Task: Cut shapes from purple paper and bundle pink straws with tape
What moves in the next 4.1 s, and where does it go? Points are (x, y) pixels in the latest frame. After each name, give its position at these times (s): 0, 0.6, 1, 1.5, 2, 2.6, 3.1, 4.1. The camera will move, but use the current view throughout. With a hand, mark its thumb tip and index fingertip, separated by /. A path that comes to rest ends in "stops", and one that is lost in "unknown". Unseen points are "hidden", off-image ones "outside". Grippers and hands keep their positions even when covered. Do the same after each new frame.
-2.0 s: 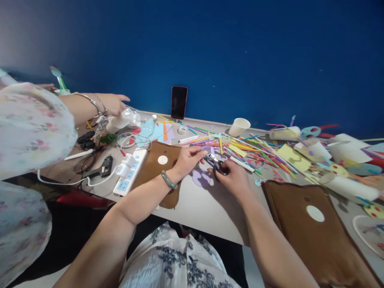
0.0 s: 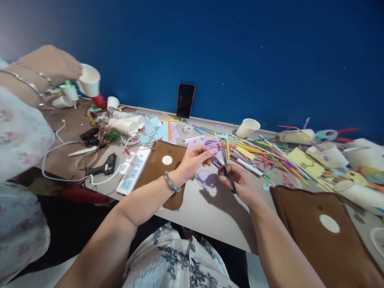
right hand: (216, 177)/(221, 175) (217, 179)/(224, 180) stops

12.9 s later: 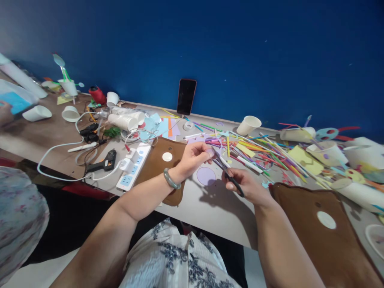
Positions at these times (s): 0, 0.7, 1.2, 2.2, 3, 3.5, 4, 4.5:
black-handled scissors: (228, 173) (228, 173) (228, 173) (228, 173) (228, 173) (229, 173) (228, 173) (238, 161)
small purple paper cutout: (211, 152) (213, 154) (213, 154) (214, 156) (214, 157) (214, 157) (214, 157) (218, 157)
left hand: (217, 151)/(209, 156) (220, 154)/(210, 159) (221, 154)/(210, 158) (221, 155)/(212, 160) (222, 156)/(212, 161) (222, 156)/(211, 161) (222, 155)/(211, 160) (220, 150)/(221, 158)
right hand: (225, 185)/(232, 185) (225, 185)/(231, 185) (224, 184)/(231, 184) (225, 185)/(232, 184) (225, 185)/(232, 184) (225, 185)/(234, 184) (225, 186)/(233, 185) (228, 166)/(229, 174)

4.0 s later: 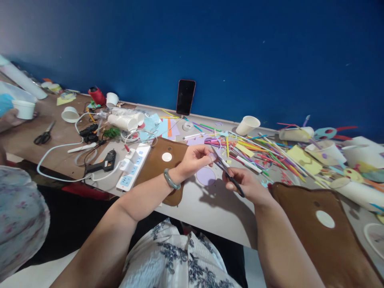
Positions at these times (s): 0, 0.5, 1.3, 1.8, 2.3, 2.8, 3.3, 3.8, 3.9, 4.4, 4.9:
black-handled scissors: (227, 173) (237, 161) (238, 163) (238, 162) (225, 170) (225, 172) (226, 172) (226, 167) (223, 167) (228, 164) (242, 162)
small purple paper cutout: (213, 157) (217, 157) (225, 164) (224, 169) (215, 156) (214, 157) (214, 157) (216, 154) (214, 151) (220, 160) (224, 167)
left hand: (221, 155)/(210, 160) (219, 150)/(220, 158) (226, 161)/(228, 164) (231, 171)/(222, 170) (220, 154)/(212, 158) (220, 155)/(212, 159) (219, 156)/(211, 159) (219, 150)/(214, 156) (218, 149)/(214, 155) (222, 152)/(217, 162) (231, 171)/(221, 172)
right hand: (224, 185)/(232, 184) (227, 166)/(228, 173) (225, 168)/(230, 171) (225, 167)/(232, 171) (218, 179)/(221, 178) (223, 180)/(220, 183) (223, 182)/(221, 183) (222, 176)/(219, 178) (217, 176)/(218, 176) (218, 171)/(220, 172) (226, 167)/(228, 167)

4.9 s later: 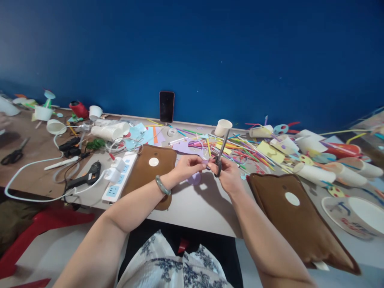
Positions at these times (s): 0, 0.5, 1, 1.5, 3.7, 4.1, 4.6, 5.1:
black-handled scissors: (219, 158) (213, 158) (205, 166) (205, 167) (247, 154) (276, 154) (217, 160) (220, 154)
small purple paper cutout: (205, 163) (202, 160) (197, 153) (196, 154) hidden (182, 168) stops
left hand: (210, 165)/(203, 168) (205, 155)/(200, 161) (199, 148)/(194, 156) (197, 152)/(191, 157) (181, 170)/(181, 169) (185, 159)/(187, 155) (173, 166)/(178, 158) (162, 163)/(173, 150)
right hand: (207, 164)/(209, 164) (204, 165)/(206, 167) (202, 171)/(203, 176) (202, 173)/(206, 178) (227, 149)/(234, 151) (260, 148)/(269, 155) (215, 160)/(220, 160) (217, 159)/(223, 160)

